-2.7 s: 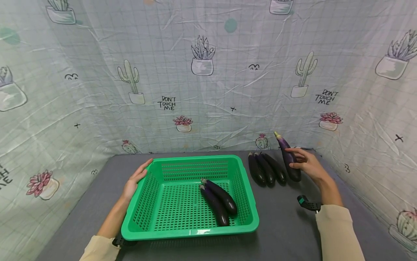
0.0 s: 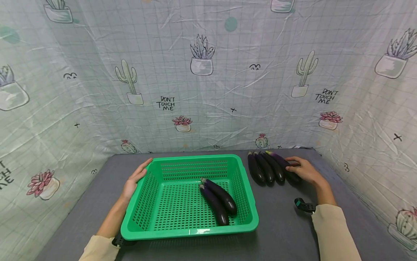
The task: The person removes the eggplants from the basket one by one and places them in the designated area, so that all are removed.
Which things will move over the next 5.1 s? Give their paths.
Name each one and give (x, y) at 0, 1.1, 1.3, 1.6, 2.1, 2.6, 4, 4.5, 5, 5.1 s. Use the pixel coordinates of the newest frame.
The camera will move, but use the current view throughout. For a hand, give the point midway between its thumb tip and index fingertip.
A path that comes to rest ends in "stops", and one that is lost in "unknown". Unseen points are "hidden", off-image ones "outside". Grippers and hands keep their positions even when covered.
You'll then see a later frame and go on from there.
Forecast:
right hand: (285, 164) (289, 158) (288, 156) (286, 152) (276, 145) (260, 145) (206, 166) (200, 180) (200, 190) (199, 192)

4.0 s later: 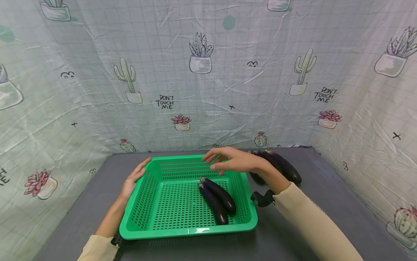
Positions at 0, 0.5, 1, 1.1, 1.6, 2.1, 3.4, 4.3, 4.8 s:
dark purple eggplant: (214, 204) (214, 204) (215, 206) (216, 206) (215, 207) (214, 209) (200, 190) (210, 171) (226, 162)
right hand: (205, 165) (199, 179) (198, 189) (198, 191) (198, 201) (198, 207) (196, 180) (211, 163) (226, 156)

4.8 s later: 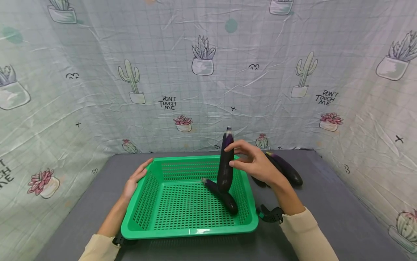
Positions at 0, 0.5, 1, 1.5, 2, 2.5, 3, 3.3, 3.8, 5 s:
dark purple eggplant: (226, 162) (236, 159) (244, 155) (252, 149) (256, 150) (261, 149) (267, 148) (270, 147) (277, 147) (295, 148)
right hand: (227, 157) (237, 154) (242, 149) (251, 146) (254, 150) (258, 147) (263, 148) (266, 147) (273, 147) (291, 149)

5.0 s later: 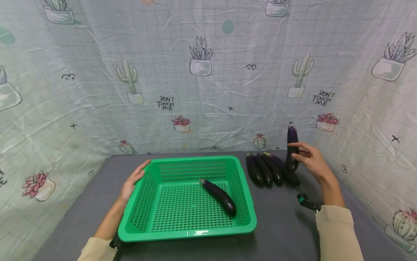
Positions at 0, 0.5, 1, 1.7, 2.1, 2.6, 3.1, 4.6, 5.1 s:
dark purple eggplant: (293, 148) (301, 150) (299, 155) (293, 163) stops
right hand: (289, 149) (296, 153) (300, 155) (296, 163) stops

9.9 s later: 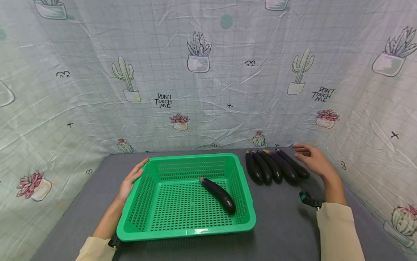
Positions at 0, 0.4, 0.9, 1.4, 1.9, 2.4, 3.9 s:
right hand: (293, 150) (283, 141) (269, 139) (248, 146) (223, 157) (208, 165) (208, 195)

